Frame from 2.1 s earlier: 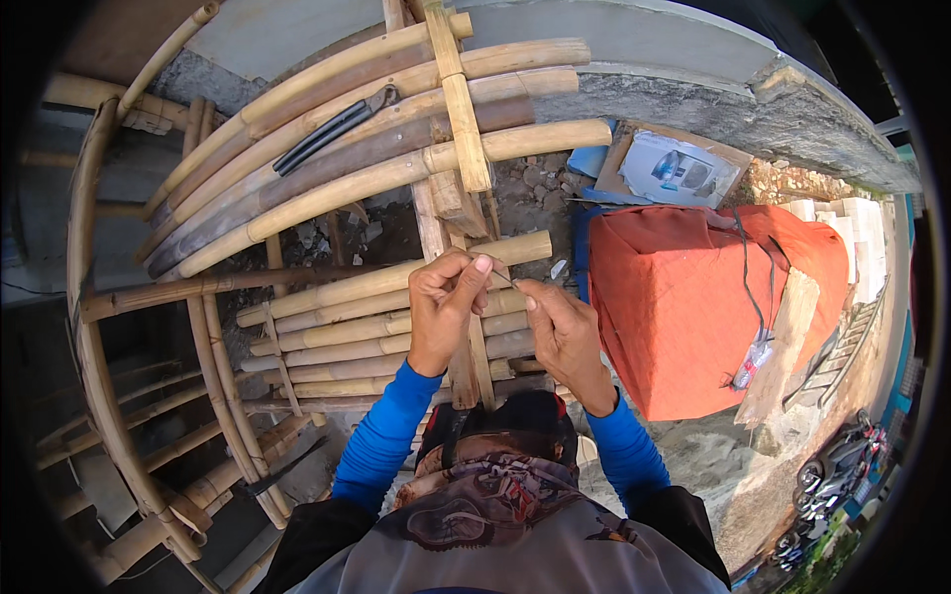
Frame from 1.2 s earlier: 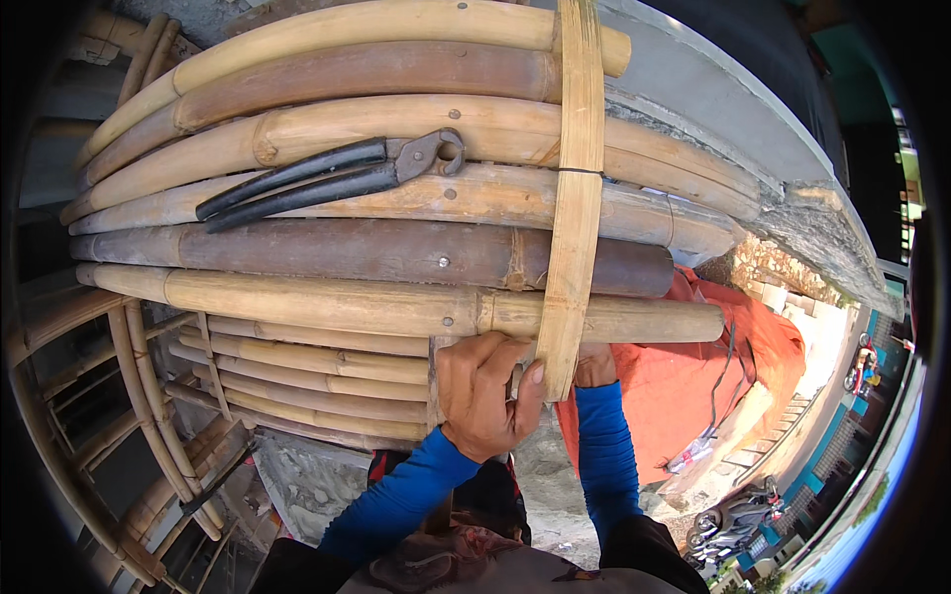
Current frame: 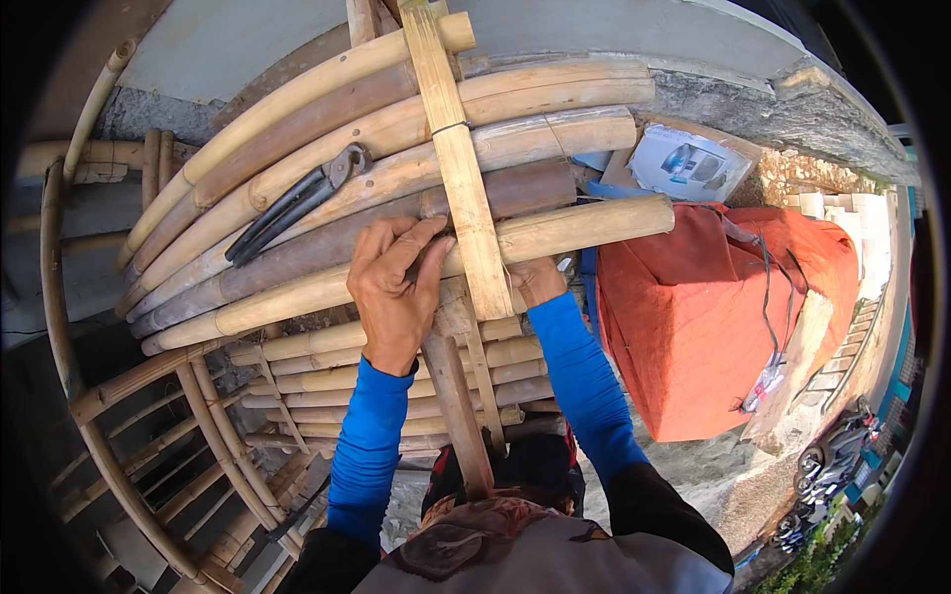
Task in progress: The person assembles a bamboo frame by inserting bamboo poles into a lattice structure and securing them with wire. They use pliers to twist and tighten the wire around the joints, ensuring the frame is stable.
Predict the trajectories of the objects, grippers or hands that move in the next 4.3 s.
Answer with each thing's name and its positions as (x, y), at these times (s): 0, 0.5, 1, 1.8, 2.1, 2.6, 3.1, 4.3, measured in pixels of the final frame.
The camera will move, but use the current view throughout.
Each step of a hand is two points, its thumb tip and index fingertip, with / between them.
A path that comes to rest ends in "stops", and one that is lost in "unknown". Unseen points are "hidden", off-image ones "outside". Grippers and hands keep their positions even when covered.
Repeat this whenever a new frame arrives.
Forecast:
thin tie wire: hidden hidden (606, 169) (489, 253) (461, 230) (509, 205) (624, 129) (446, 160)
left hand: (443, 243)/(439, 224) (436, 240)/(434, 233) (444, 241)/(442, 235) (470, 215)/(467, 208) (484, 212)/(479, 211) (489, 204)/(488, 198) (505, 211)/(503, 203) (483, 203)/(486, 194)
right hand: (500, 214)/(476, 205) (543, 249)/(537, 233) (624, 176)/(628, 177) (511, 269)/(529, 266) (483, 242)/(493, 238) (533, 196)/(528, 185) (524, 226)/(520, 217) (503, 189)/(509, 184)

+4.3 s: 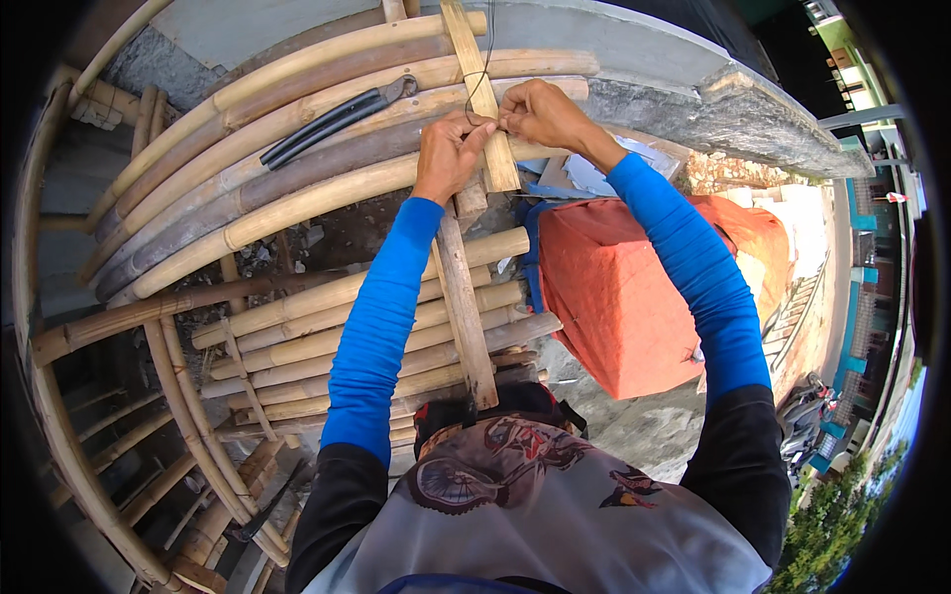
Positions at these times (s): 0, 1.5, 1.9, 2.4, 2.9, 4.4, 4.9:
black-handled pincer pliers: (339, 119) (339, 119) (339, 119) (336, 121) (325, 106) (399, 212) (433, 237)
thin tie wire: (475, 92) (510, 59) (509, 95) (516, 91) (516, 91) hidden (494, 128)
left hand: (492, 127)/(492, 124) (500, 76)/(485, 77) (483, 88)/(476, 88) (455, 154)/(445, 142) (440, 152)/(435, 147) (413, 167)/(416, 174) (454, 190)/(457, 203)
right hand: (504, 121)/(506, 121) (495, 131)/(505, 133) (491, 120)/(507, 120) (349, 125)/(360, 95) (334, 115)/(326, 101) (475, 139)/(477, 135) (500, 128)/(516, 132)

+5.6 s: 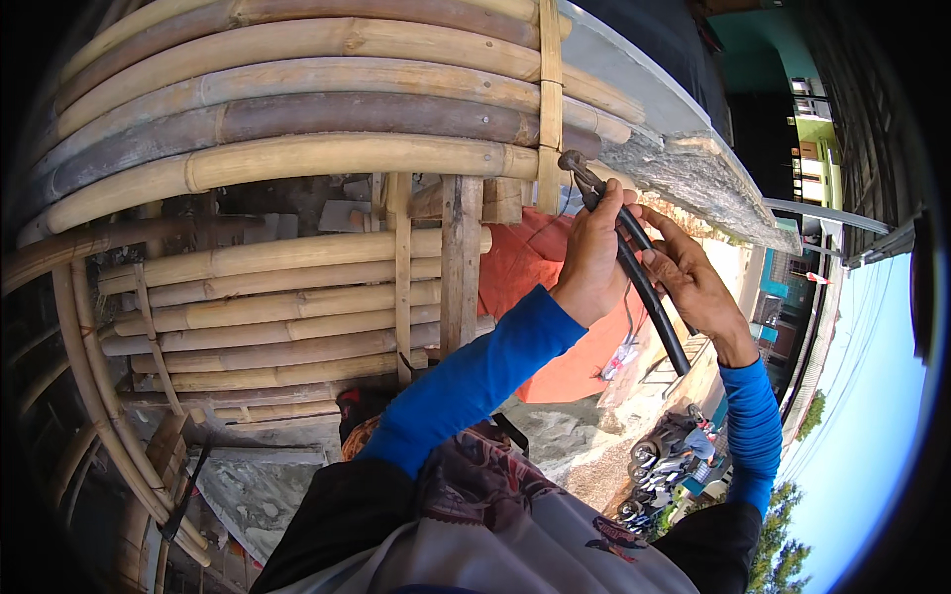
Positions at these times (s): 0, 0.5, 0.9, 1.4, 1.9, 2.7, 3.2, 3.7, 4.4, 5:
black-handled pincer pliers: (624, 245) (631, 200) (639, 190) (638, 181) (639, 165) (643, 197) (640, 206) (658, 164) (655, 156) (651, 167)
thin tie wire: (566, 190) (566, 190) (566, 190) (566, 190) (566, 190) (566, 190) (581, 211) (592, 228) (608, 178) (632, 186)
left hand: (608, 182)/(629, 198) (581, 175)/(620, 176) (595, 169)/(632, 170) (601, 166)/(644, 169) (610, 151)/(640, 172) (633, 187)/(639, 208) (652, 184)/(657, 210) (649, 176)/(653, 184) (637, 201)/(639, 183) (646, 203)/(654, 187)
right hand: (644, 258)/(640, 216) (667, 183)/(653, 163) (659, 186)/(654, 164) (680, 216)/(656, 147) (691, 183)/(669, 145) (651, 212)/(677, 238) (645, 228)/(658, 245) (712, 183)/(672, 128) (714, 179)/(666, 122) (704, 196)/(670, 134)

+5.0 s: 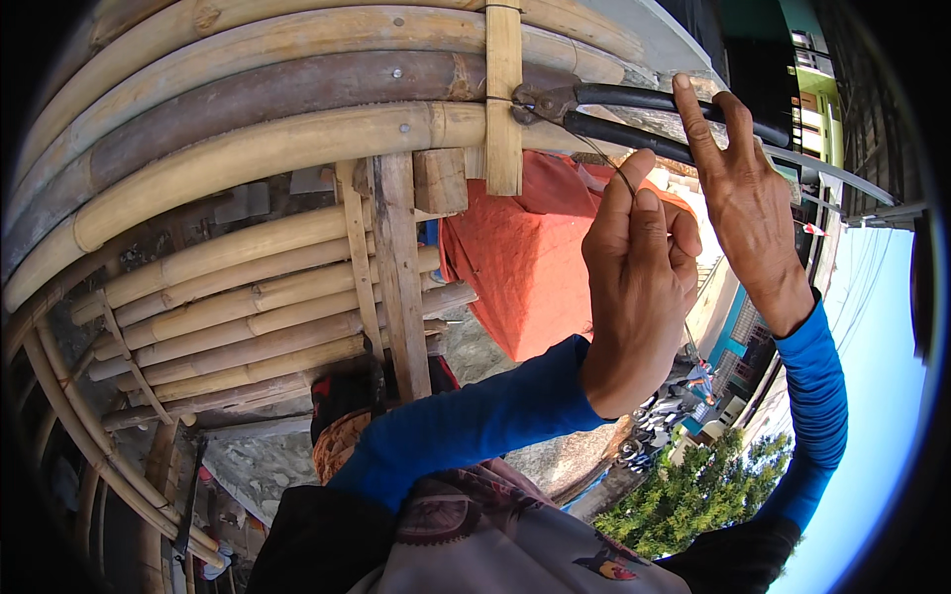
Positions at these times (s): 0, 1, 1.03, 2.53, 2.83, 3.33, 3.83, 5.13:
black-handled pincer pliers: (654, 122) (661, 96) (661, 94) (649, 111) (623, 101) (609, 93) (655, 94) (653, 112)
thin tie wire: (627, 181) (618, 178) (618, 177) (675, 125) (661, 69) (647, 66) (578, 23) (578, 23)
left hand: (647, 185)/(658, 154) (639, 182)/(653, 147) (640, 181)/(653, 145) (668, 102)/(719, 107) (662, 56)/(712, 48) (647, 51)/(704, 44) (600, 149)/(622, 151) (591, 151)/(592, 123)
right hand: (725, 163)/(683, 77) (734, 116)/(704, 45) (732, 111)/(704, 43) (708, 159)/(715, 84) (718, 157)/(711, 114) (722, 126)/(721, 88) (708, 118)/(733, 98) (681, 148)/(712, 137)

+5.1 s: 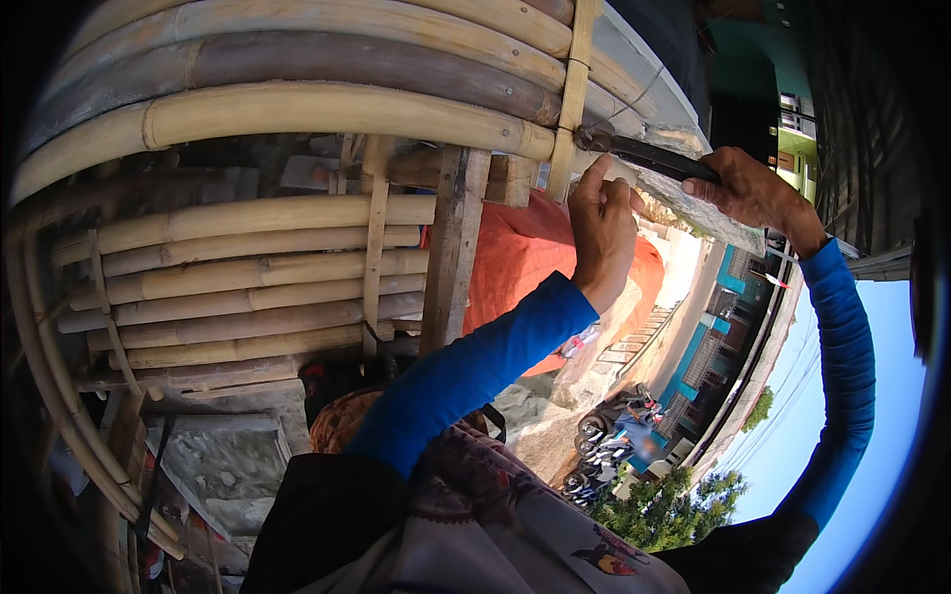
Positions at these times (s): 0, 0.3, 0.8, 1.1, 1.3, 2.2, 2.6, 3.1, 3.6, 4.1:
black-handled pincer pliers: (666, 162) (669, 188) (669, 181) (664, 171) (663, 154) (656, 190) (638, 174) (646, 169) (652, 195) (650, 198)
left hand: (620, 182)/(620, 163) (646, 171)/(646, 187) (632, 138)/(647, 166) (622, 151)/(626, 175) (618, 147)/(614, 173) (661, 166)/(659, 189) (657, 167)/(657, 181) (647, 150)/(649, 171) (642, 142)/(641, 150) (610, 142)/(617, 148)
right hand: (683, 189)/(703, 185) (674, 204)/(702, 230) (697, 211)/(697, 177) (702, 200)/(705, 180) (688, 181)/(703, 167) (662, 215)/(675, 234) (677, 234)/(685, 185) (683, 211)/(688, 193) (672, 241)/(673, 230) (691, 262)/(695, 203)

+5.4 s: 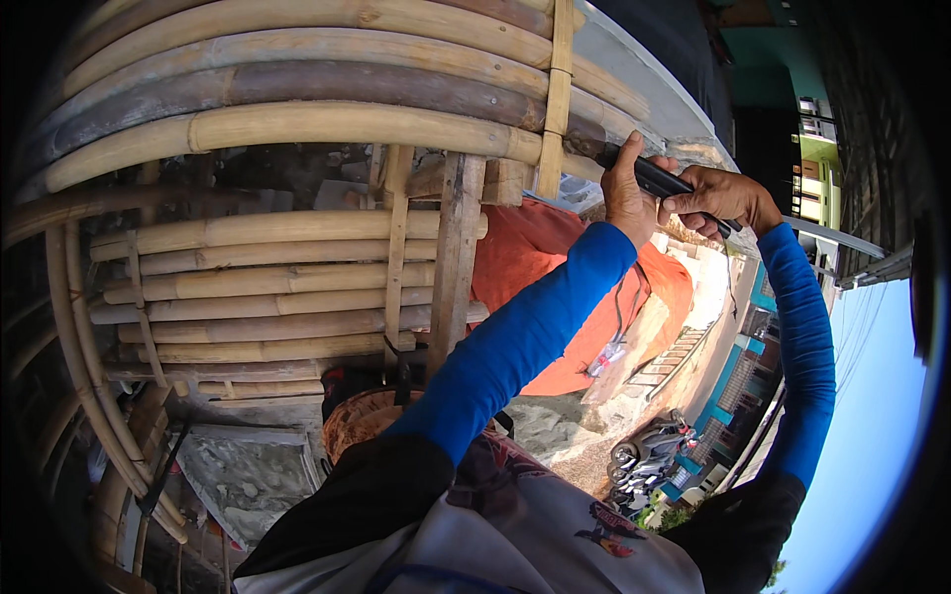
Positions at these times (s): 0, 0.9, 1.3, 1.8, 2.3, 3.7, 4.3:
black-handled pincer pliers: (654, 180) (649, 197) (654, 198) (647, 202) (644, 194) (636, 194) (636, 192)
right hand: (662, 208)/(670, 217) (661, 239)/(664, 225) (715, 261)/(693, 249) (747, 257)/(731, 275) (704, 255)/(713, 201) (642, 221)/(646, 204) (643, 234)/(649, 228)

